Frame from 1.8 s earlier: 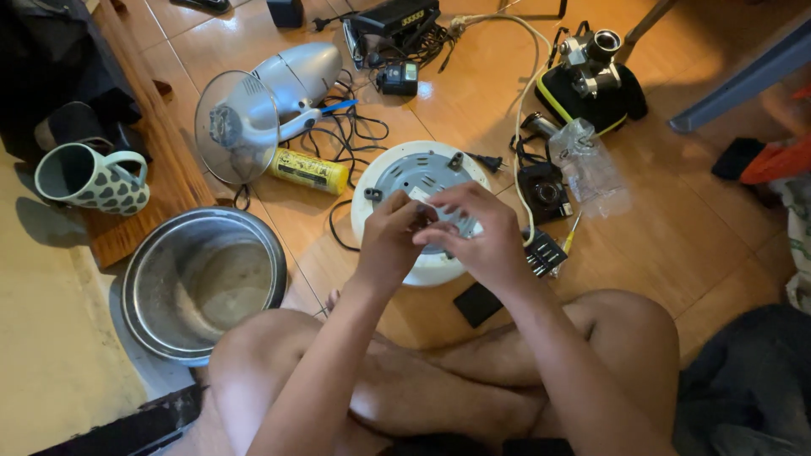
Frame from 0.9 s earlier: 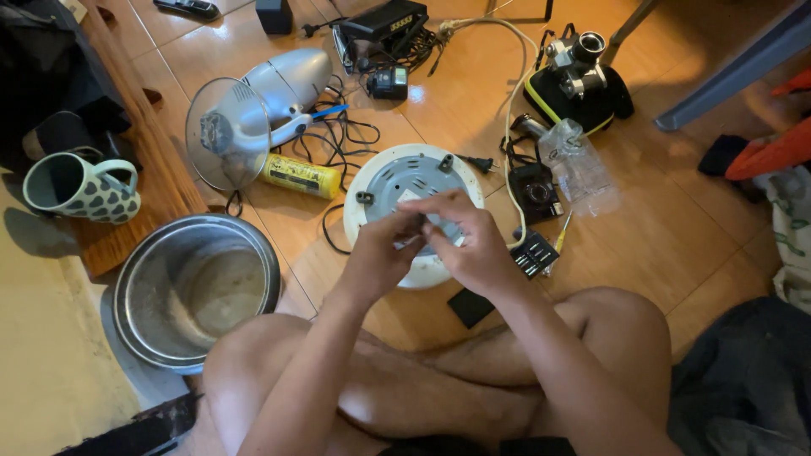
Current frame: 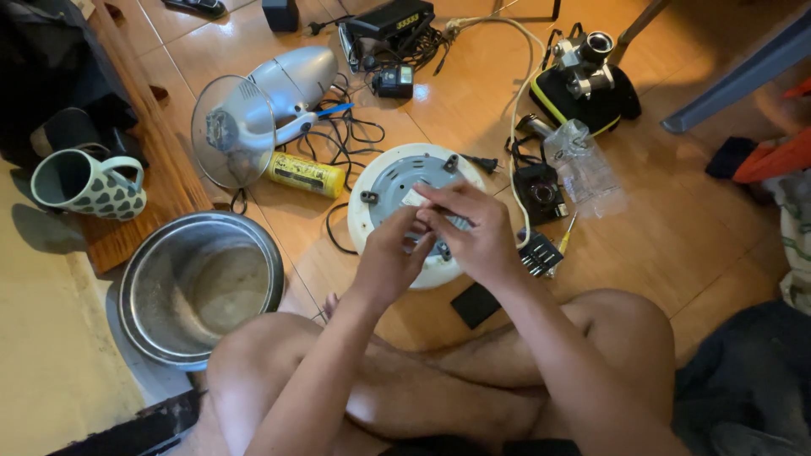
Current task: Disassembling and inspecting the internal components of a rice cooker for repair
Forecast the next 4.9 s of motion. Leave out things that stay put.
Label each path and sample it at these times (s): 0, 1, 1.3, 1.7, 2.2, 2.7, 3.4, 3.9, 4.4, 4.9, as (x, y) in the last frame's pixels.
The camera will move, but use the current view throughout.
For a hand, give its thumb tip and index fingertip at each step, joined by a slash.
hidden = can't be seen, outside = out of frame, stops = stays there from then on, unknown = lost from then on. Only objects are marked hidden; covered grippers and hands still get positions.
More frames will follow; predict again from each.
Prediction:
black precision screwdriver: (424, 209) (435, 219) (437, 217) (432, 222) (323, 180) (344, 179) (338, 166) (341, 169) (376, 150) (394, 155)
round grey vented base plate: (412, 181) (412, 181) (412, 181) (412, 181) (412, 181) (416, 198) (420, 209) (419, 220) (426, 226) (428, 221)
white rice cooker body: (418, 215) (418, 215) (418, 215) (418, 215) (418, 215) (423, 212) (426, 220) (423, 233) stops
left hand: (437, 235)/(431, 220) (435, 235)/(433, 225) (434, 231)/(434, 226) (435, 240)/(435, 223) (359, 187)/(346, 175) (370, 191)/(357, 178) (367, 181)/(353, 164) (370, 190)/(353, 178) (399, 158)/(393, 154) (408, 168)/(406, 160)
right hand: (419, 213)/(417, 191) (430, 220)/(435, 201) (434, 218)/(435, 195) (425, 229)/(433, 205) (426, 239)/(426, 221) (389, 245)/(392, 210) (431, 248)/(440, 241) (433, 264)/(439, 261) (442, 273)/(438, 281) (441, 272)/(437, 284)

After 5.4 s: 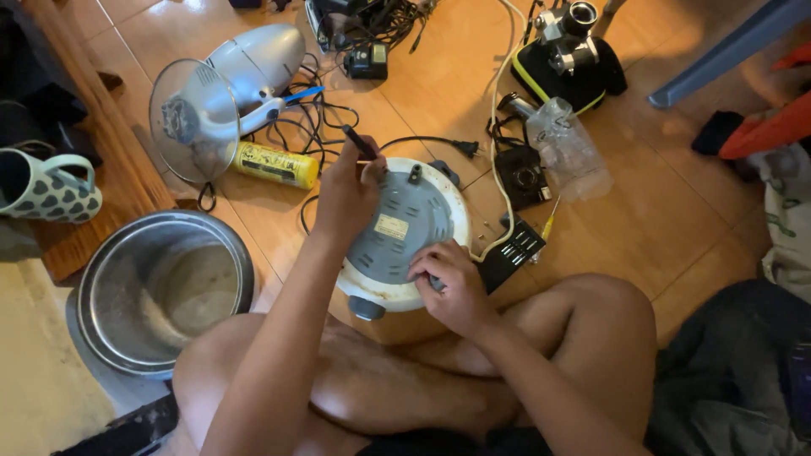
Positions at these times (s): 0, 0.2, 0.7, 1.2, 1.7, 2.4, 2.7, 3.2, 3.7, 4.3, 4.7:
black precision screwdriver: (361, 144) (359, 147) (384, 156) (380, 139) (378, 146) (387, 145) (380, 145) (390, 150) (386, 155) (392, 147) (390, 139)
left hand: (377, 159)/(378, 152) (376, 158)/(376, 153) (390, 163)/(389, 159) (392, 154)/(389, 157) (383, 172)/(379, 168) (383, 169)/(384, 177) (385, 163)/(386, 165) (384, 165)/(386, 165) (384, 161)/(390, 159) stops
right hand: (416, 270)/(412, 284) (417, 271)/(413, 282) (421, 267)/(414, 272) (414, 256)/(407, 252) (364, 145)/(370, 134) (375, 148)/(376, 140) (374, 150)/(386, 141) (375, 150)/(380, 141) (388, 159)/(383, 137) (372, 144)/(379, 133) (387, 143)/(387, 116)

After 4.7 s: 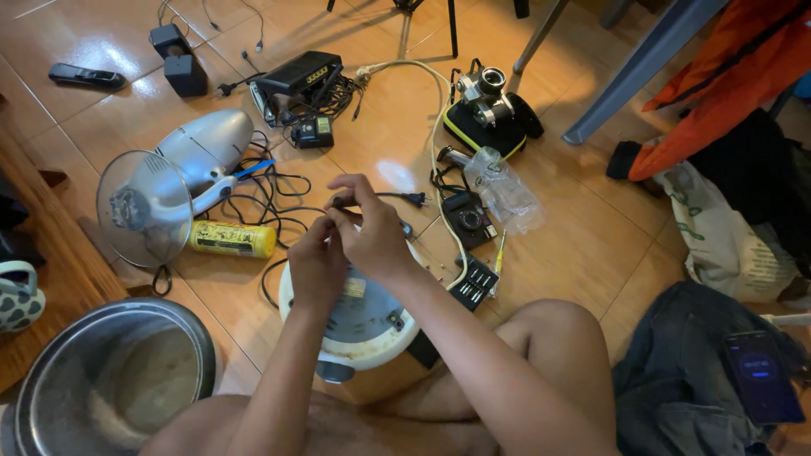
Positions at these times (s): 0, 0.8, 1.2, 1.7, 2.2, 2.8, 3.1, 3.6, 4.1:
black precision screwdriver: (337, 206) (333, 210) (331, 199) (306, 203) (284, 220) (283, 221) (330, 268) (338, 295) (239, 277)
left hand: (339, 223)/(344, 226) (340, 229)/(340, 225) (339, 224)/(337, 216) (331, 216)/(316, 215) (320, 223)/(305, 220) (315, 230)/(306, 222) (356, 288)/(346, 279) (362, 308)/(358, 303) (278, 278)/(269, 274)
right hand: (334, 211)/(330, 188) (317, 214)/(320, 204) (318, 207)/(316, 196) (340, 239)/(343, 227) (408, 230)/(412, 226) (441, 261)/(446, 258) (425, 282)/(434, 278) (393, 325)/(403, 319) (410, 307)/(422, 302)

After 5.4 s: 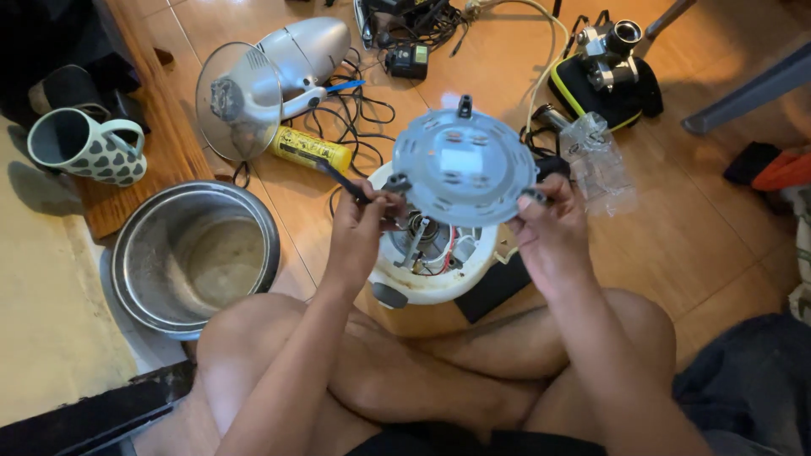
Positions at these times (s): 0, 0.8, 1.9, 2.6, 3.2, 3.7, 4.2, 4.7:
black precision screwdriver: (345, 182) (352, 115) (363, 141) (369, 166) (364, 274) (344, 282) (449, 262) (454, 260)
round grey vented base plate: (463, 166) (467, 117) (473, 141) (477, 157) (455, 248) (457, 271) (465, 262) (466, 259)
left hand: (383, 197)/(377, 194) (407, 112)/(404, 118) (412, 125)/(407, 135) (418, 165)/(401, 173) (424, 289)/(383, 293) (359, 292)/(369, 285) (477, 271)/(469, 265) (475, 268)/(469, 263)
right hand: (519, 200)/(536, 193) (549, 165)/(545, 155) (493, 159)/(489, 157) (493, 168)/(504, 159) (502, 283)/(503, 272) (497, 287)/(498, 289) (494, 293)/(489, 284) (494, 292)/(489, 282)

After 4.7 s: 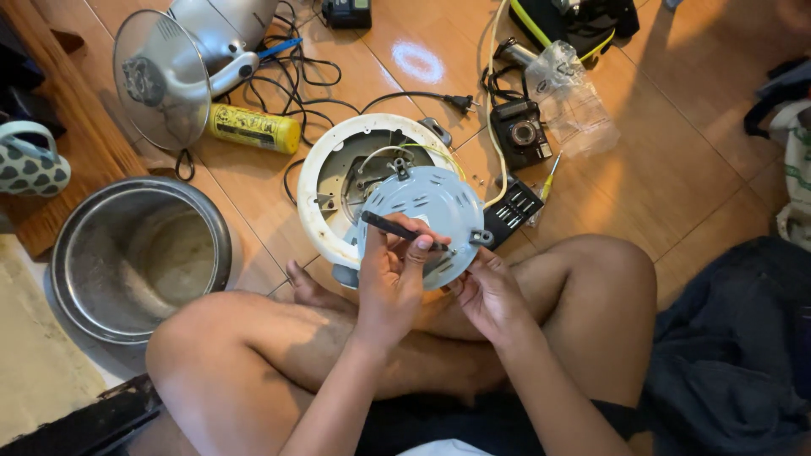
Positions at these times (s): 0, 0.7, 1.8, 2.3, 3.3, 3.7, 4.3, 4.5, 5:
black precision screwdriver: (398, 229) (422, 220) (415, 222) (417, 223) (412, 222) (395, 219) (460, 254) (467, 256) (459, 249)
round grey vented base plate: (424, 223) (419, 220) (418, 220) (416, 221) (414, 220) (415, 222) (411, 215) stops
left hand: (422, 235)/(415, 230) (447, 234)/(438, 228) (442, 234)/(433, 226) (442, 235)/(432, 226) (436, 234)/(427, 223) (413, 226)/(414, 222) (444, 259)/(433, 255) (441, 254)/(440, 253) (434, 255)/(432, 252)
right hand: (460, 254)/(454, 244) (453, 253)/(455, 249) (462, 247)/(451, 252) (453, 252)/(445, 252) (453, 254)/(450, 247) (457, 255)/(456, 251) (444, 256)/(449, 252) (454, 266)/(460, 264) (449, 259)/(453, 254)

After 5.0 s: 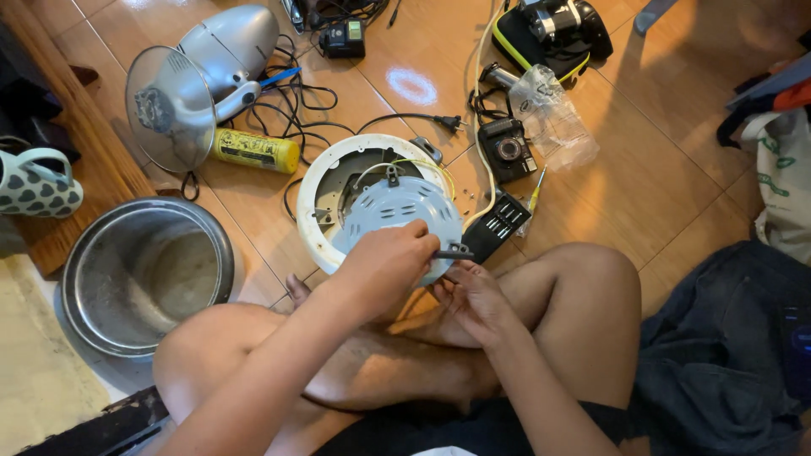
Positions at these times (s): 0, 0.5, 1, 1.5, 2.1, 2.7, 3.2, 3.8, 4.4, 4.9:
black precision screwdriver: (447, 255) (445, 249) (450, 249) (440, 234) (411, 190) (381, 153) (380, 154) (361, 141) (319, 130) (300, 128)
round grey vented base plate: (402, 222) (405, 218) (407, 217) (409, 214) (413, 184) (391, 154) (386, 155) (376, 145) (346, 159) (342, 166)
left hand: (425, 261)/(422, 258) (428, 257)/(422, 244) (432, 254)/(424, 242) (431, 247)/(415, 235) (422, 209)/(414, 187) (388, 160)/(387, 153) (382, 163)/(383, 153) (364, 154)/(367, 145) (325, 141)/(329, 136) (306, 143)/(316, 143)
right hand: (441, 266)/(444, 262) (438, 260)/(441, 251) (440, 258)/(447, 256) (439, 250)/(445, 243) (413, 203)/(424, 186) (396, 167)/(401, 159) (393, 171)/(394, 161) (377, 157)/(381, 145) (405, 148)/(401, 142) (504, 196)/(508, 185)

